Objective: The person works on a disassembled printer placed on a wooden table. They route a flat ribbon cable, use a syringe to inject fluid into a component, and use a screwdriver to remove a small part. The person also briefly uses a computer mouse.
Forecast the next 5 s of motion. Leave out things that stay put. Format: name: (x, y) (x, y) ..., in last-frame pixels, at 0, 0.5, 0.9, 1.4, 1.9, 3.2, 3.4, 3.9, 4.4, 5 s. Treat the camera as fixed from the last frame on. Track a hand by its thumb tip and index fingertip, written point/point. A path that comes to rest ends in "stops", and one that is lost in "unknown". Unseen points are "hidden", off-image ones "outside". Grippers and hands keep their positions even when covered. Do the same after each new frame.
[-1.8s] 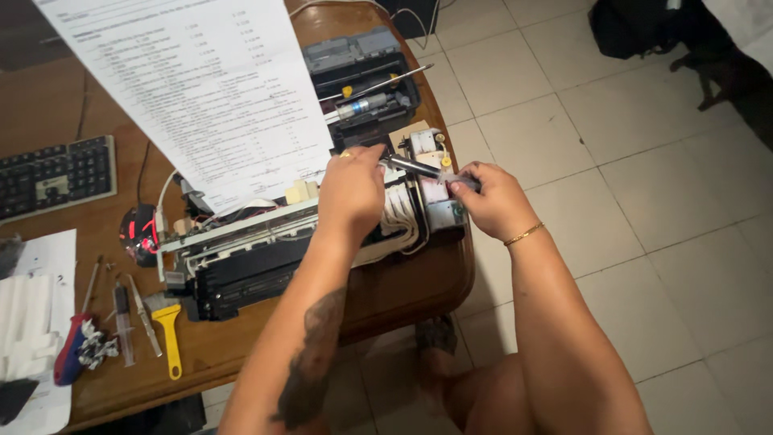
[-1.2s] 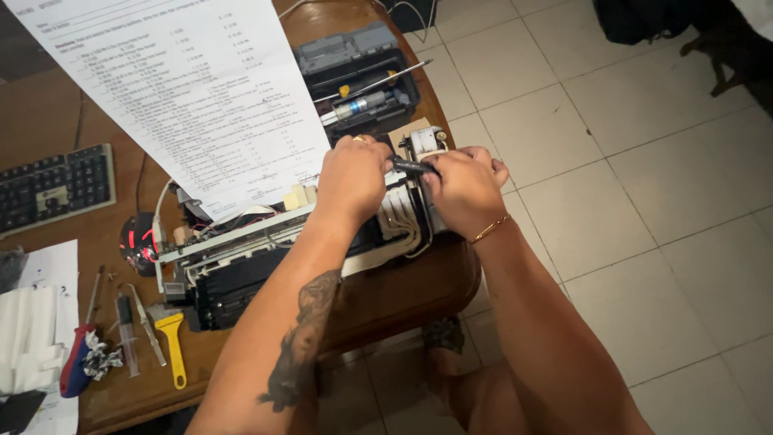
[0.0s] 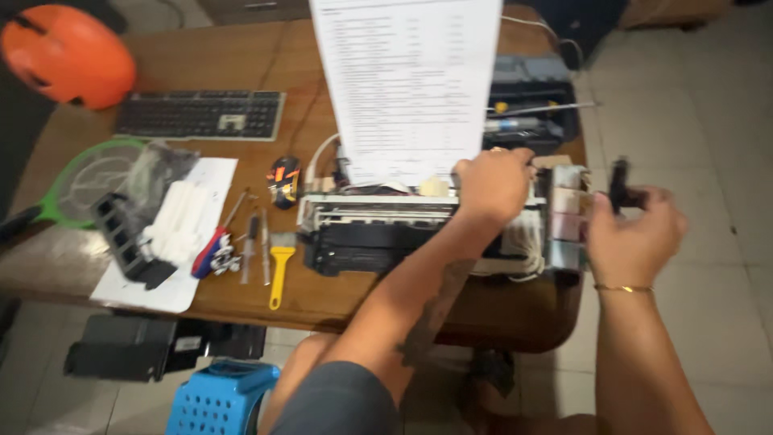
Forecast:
syringe with black ink: (617, 199) (413, 238) (273, 257) (285, 239) hidden (290, 226) stops
syringe with black ink: (250, 245) (263, 234) (273, 225) (266, 225) hidden (279, 221) stops
left hand: (533, 168)/(527, 156) (271, 229)/(265, 222) (270, 232)/(262, 233) (258, 232)/(253, 234) (237, 222)/(237, 214) (541, 158)/(542, 155) (545, 160)/(547, 155) (557, 159)/(555, 133) (561, 159)/(567, 130) (562, 165)/(556, 151)
right hand: (602, 205)/(627, 202) (395, 236)/(413, 227) (254, 253)/(269, 257) (266, 235)/(290, 234) (283, 229)/(296, 229) (556, 148)/(553, 141) (559, 147)/(560, 145) (557, 148)/(560, 143) (564, 139)/(560, 125) (585, 147)/(561, 139)

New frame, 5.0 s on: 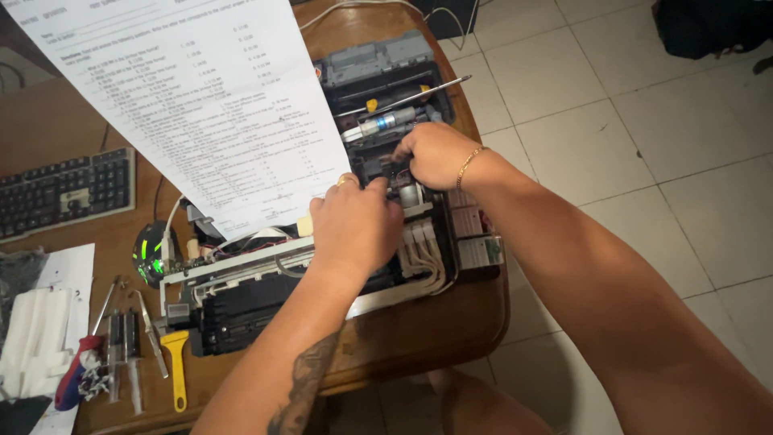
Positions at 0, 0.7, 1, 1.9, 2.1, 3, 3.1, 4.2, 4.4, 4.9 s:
curved metal tweezers: (151, 335) (151, 335) (151, 335) (151, 335) (151, 335) (151, 335) (151, 335) (151, 335) (151, 335) (149, 318)
left hand: (391, 204)/(384, 187) (389, 205)/(383, 179) (389, 204)/(380, 176) (386, 200)/(390, 183) (385, 200)/(390, 185) (383, 206)/(380, 206) (380, 204)/(375, 207) (369, 207)/(369, 195) (356, 215)/(355, 190) (79, 308)/(77, 311)
right hand: (422, 166)/(399, 162) (412, 176)/(390, 169) (412, 176)/(392, 171) (392, 183)/(385, 169) (389, 182)/(385, 170) (390, 183)/(380, 164) (389, 182)/(378, 163) (387, 175)/(378, 163) (388, 168)/(380, 159) (396, 162)/(398, 147)

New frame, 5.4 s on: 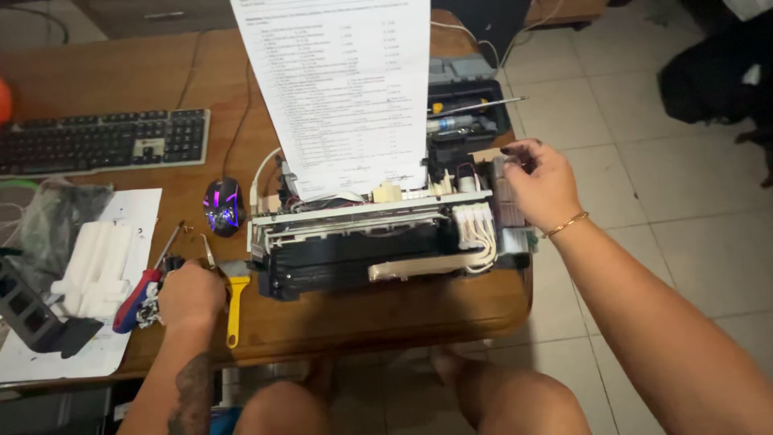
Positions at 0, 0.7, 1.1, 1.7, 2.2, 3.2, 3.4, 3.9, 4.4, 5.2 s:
curved metal tweezers: (211, 260) (187, 253) (402, 179) (509, 160) (505, 131) (477, 134) (482, 131) (485, 129) (490, 127) (484, 130)
left hand: (212, 272)/(207, 273) (198, 269)/(187, 268) (402, 210)/(394, 194) (454, 165)/(449, 157) (467, 150)/(463, 142) (472, 155)/(461, 146) (471, 154)/(463, 146) (470, 154)/(465, 143) (470, 152)/(467, 142) (467, 160)/(467, 141)
right hand: (507, 167)/(504, 154) (468, 188)/(470, 176) (408, 195)/(394, 191) (531, 169)/(514, 165) (535, 124)/(526, 125) (520, 112)/(520, 111) (517, 108)/(511, 113) (517, 108)/(511, 116) (527, 102)/(519, 109) (523, 109)/(519, 117)

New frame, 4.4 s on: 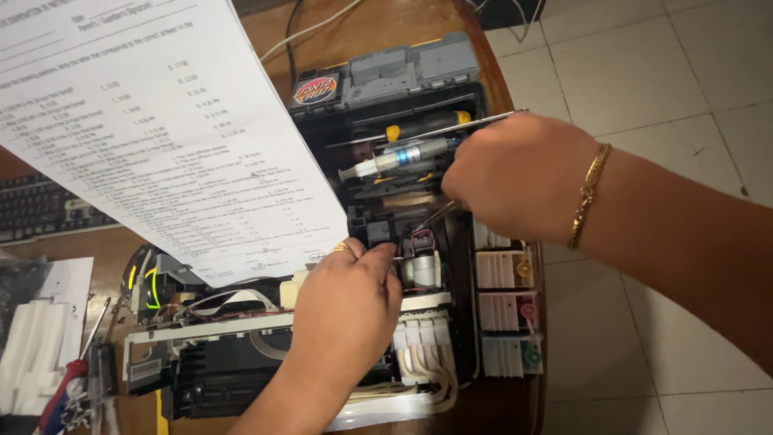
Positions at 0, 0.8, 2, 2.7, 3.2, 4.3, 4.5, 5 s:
curved metal tweezers: (444, 209) (434, 215) (429, 221) (420, 232) (427, 227) (514, 320) (515, 320) (501, 317)
left hand: (389, 272)/(390, 249) (385, 281)/(395, 245) (383, 285)/(395, 250) (377, 285)/(396, 241) (377, 282)/(392, 245) (373, 253)/(380, 242) (370, 257)/(379, 245) (395, 256)/(400, 238)
right hand: (487, 192)/(479, 198) (479, 204)/(478, 211) (470, 213)/(476, 220) (458, 225)/(467, 232) (466, 218)/(466, 219) (506, 354)/(504, 338) (515, 357)/(512, 338) (496, 349)/(501, 331)

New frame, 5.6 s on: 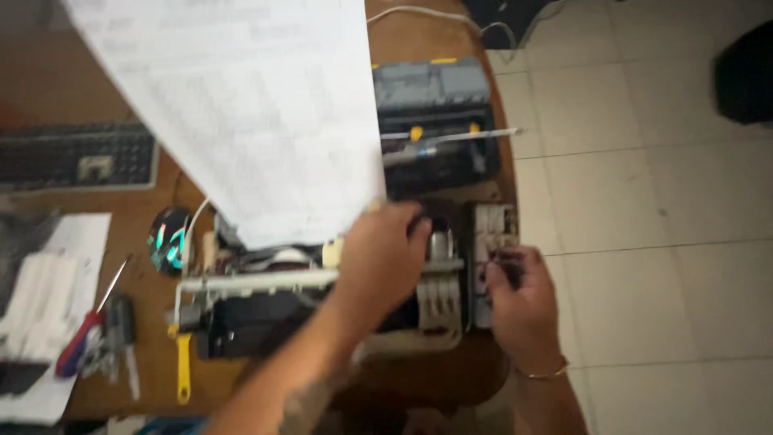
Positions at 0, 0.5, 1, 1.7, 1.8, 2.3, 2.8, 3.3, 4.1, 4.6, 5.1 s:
curved metal tweezers: (498, 254) (466, 184) (473, 196) (450, 268) (447, 271) (460, 228) (470, 251) (463, 255) (467, 257) (465, 253) (474, 253)
left hand: (425, 225)/(418, 215) (420, 247)/(410, 243) (464, 267)/(451, 264) (475, 318)/(458, 305) (475, 318)/(454, 302) (464, 319)/(445, 308) (468, 314)/(456, 313) stops
right hand: (495, 272)/(496, 261) (477, 196)/(474, 194) (488, 207)/(489, 202) (453, 261)/(448, 266) (455, 260)/(448, 265) (482, 226)/(459, 217) (486, 226)/(475, 227) (474, 232)/(469, 231) (483, 226)/(473, 234) (490, 227)/(476, 229) (497, 236)/(488, 235)

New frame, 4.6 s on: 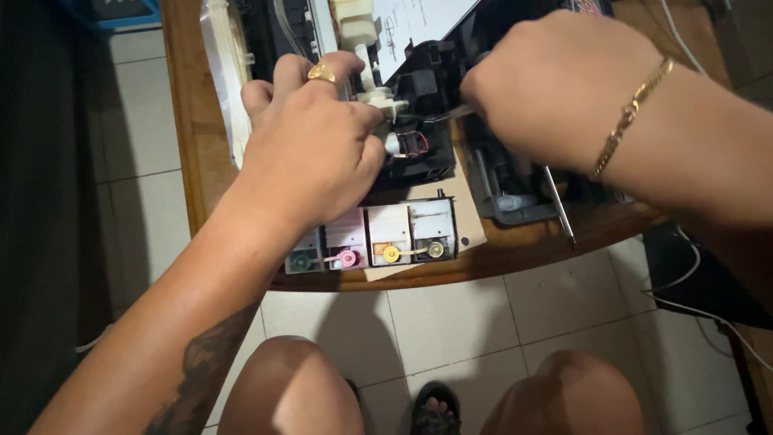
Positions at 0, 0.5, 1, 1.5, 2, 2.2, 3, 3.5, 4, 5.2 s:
curved metal tweezers: (459, 112) (466, 127) (463, 130) (467, 121) (455, 122) (452, 123) (580, 237) (473, 276) (462, 275) (312, 274)
left hand: (366, 144)/(371, 129) (364, 144)/(368, 135) (364, 143)/(369, 134) (364, 142)/(372, 130) (367, 142)/(376, 124) (366, 141)/(376, 126) (340, 187)/(341, 141) (474, 283)/(467, 275) (459, 274)/(461, 270) (303, 219)/(324, 212)
right hand: (521, 126)/(506, 113) (509, 148)/(503, 140) (509, 150)/(500, 139) (495, 130)/(499, 130) (496, 119)/(487, 122) (494, 119)/(484, 118) (584, 248)/(566, 220) (480, 320)/(469, 292) (473, 316)/(459, 306) (460, 294)/(455, 280)

